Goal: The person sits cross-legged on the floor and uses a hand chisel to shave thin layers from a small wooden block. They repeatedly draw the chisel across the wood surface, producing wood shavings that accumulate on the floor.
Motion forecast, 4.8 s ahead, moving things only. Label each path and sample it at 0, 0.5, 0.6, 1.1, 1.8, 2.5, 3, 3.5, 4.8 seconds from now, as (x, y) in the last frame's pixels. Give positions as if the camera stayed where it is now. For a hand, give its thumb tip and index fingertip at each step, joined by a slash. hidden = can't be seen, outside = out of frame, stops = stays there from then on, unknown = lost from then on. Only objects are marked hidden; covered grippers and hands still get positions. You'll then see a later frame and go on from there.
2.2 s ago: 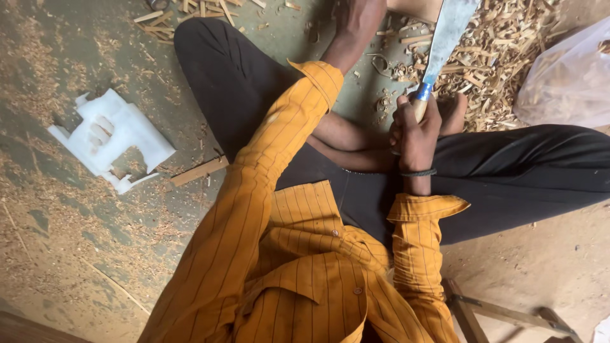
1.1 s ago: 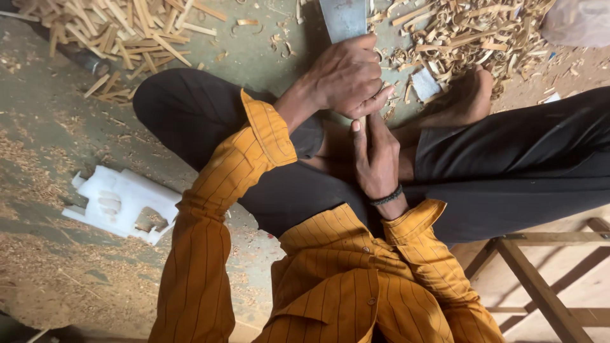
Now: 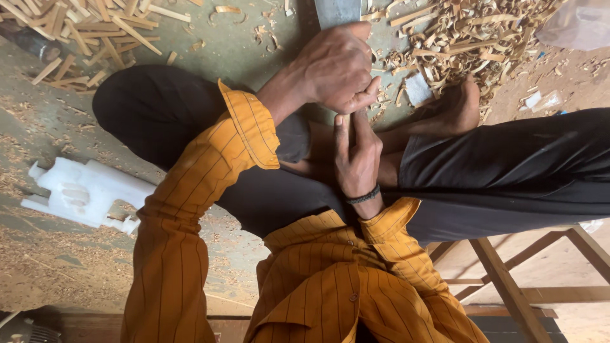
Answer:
metal scraper chisel with blue-collared wooden handle: (341, 29) (368, 47) (375, 51) (402, 70) (347, 31) (338, 41) (345, 5) (421, 64) (343, 25)
left hand: (376, 84)/(343, 86) (375, 52)/(341, 56) (373, 35)/(342, 38) (392, 18)/(391, 10) (384, 72)/(368, 76) (376, 81)/(340, 88) (386, 37)/(357, 42) unknown
right hand: (341, 117)/(351, 96) (342, 91)/(354, 70) (338, 78)/(351, 56) (380, 118)/(371, 102) (341, 112)/(355, 86) (337, 115)/(340, 109) (343, 72)/(352, 50) (401, 122)/(424, 80) (340, 105)/(344, 90)

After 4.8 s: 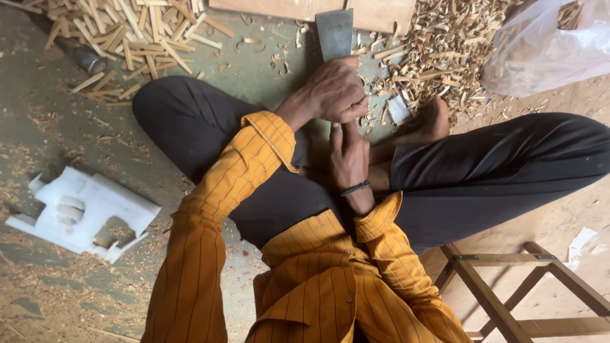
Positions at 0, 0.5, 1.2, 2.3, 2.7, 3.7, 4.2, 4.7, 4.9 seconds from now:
metal scraper chisel with blue-collared wooden handle: (337, 63) (363, 49) (378, 81) (380, 75) (382, 72) (419, 79) (408, 69) (405, 68) (403, 71)
left hand: (362, 100)/(340, 106) (384, 54)/(380, 49) outside (268, 33)/(259, 13) outside unknown
right hand: (337, 122)/(339, 113) (366, 94)/(372, 70) (372, 122)/(388, 92) (374, 119)/(392, 86) (374, 116)/(390, 87) (391, 121)/(384, 116) (380, 116)/(377, 107) (380, 113)/(380, 100) (379, 114)/(379, 101)

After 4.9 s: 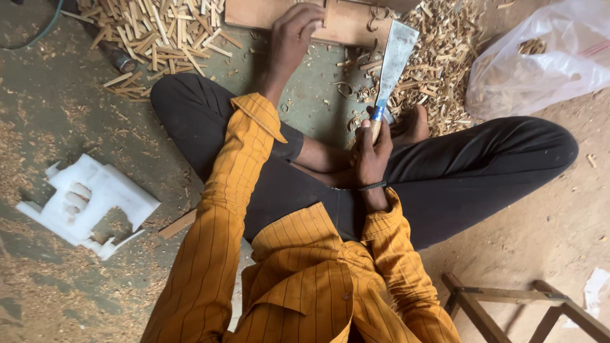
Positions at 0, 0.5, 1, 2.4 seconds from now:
metal scraper chisel with blue-collared wooden handle: (387, 85) (375, 90) (363, 89) hidden
left hand: (316, 20)/(318, 14) (328, 28)/(322, 25) unknown
right hand: (367, 121)/(367, 113) (361, 124)/(363, 115) (350, 127)/(370, 103) (330, 112)/(330, 112)

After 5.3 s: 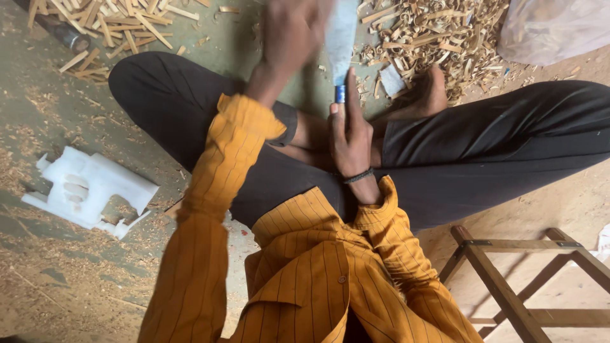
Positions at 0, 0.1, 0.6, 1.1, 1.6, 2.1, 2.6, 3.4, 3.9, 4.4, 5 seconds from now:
metal scraper chisel with blue-collared wooden handle: (340, 62) (327, 68) (321, 35) (319, 38) (320, 32) (324, 19) (322, 21) (318, 25) (350, 36) (386, 48) (372, 45)
right hand: (337, 106)/(355, 76) (330, 103)/(342, 81) (324, 94)/(327, 87) (324, 100)/(327, 94) (322, 91)/(326, 85) (326, 83)/(329, 77) (325, 74)/(331, 69) (325, 87)/(329, 81) (339, 66)/(341, 55) (375, 94)/(377, 68) (362, 95)/(366, 70)

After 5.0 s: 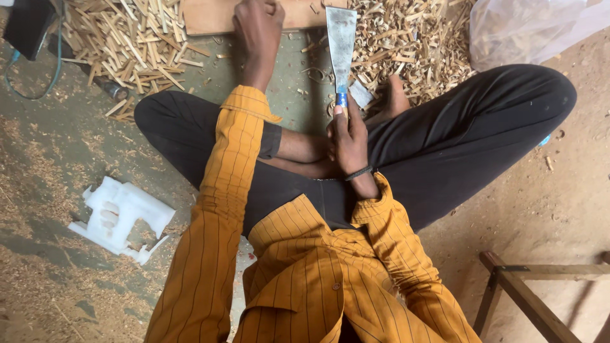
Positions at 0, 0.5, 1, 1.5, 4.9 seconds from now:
metal scraper chisel with blue-collared wooden handle: (341, 69) (341, 72) (316, 77) (304, 68) (402, 91)
left hand: (279, 3)/(273, 10) (308, 6)/(300, 13) (283, 17)/(276, 22) (342, 90)/(314, 103) unknown
right hand: (339, 110)/(342, 90) (339, 109)/(339, 92) (320, 121)/(334, 87) (315, 120)/(320, 111) (386, 142)/(407, 115)

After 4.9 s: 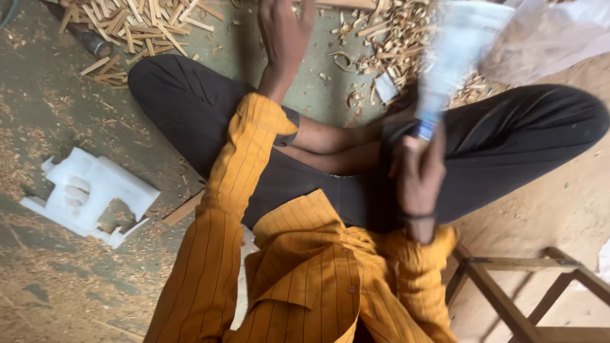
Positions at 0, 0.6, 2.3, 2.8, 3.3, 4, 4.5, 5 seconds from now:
metal scraper chisel with blue-collared wooden handle: (438, 91) (319, 56) (377, 78) (370, 76) (342, 75) (387, 66) (424, 59) (531, 57)
right hand: (414, 141)/(438, 115) (324, 114)/(327, 105) (359, 117)/(355, 107) (363, 119)/(364, 98) (339, 116)/(356, 88) (333, 82)/(336, 75) (415, 101)/(406, 81) (514, 99)/(497, 64)

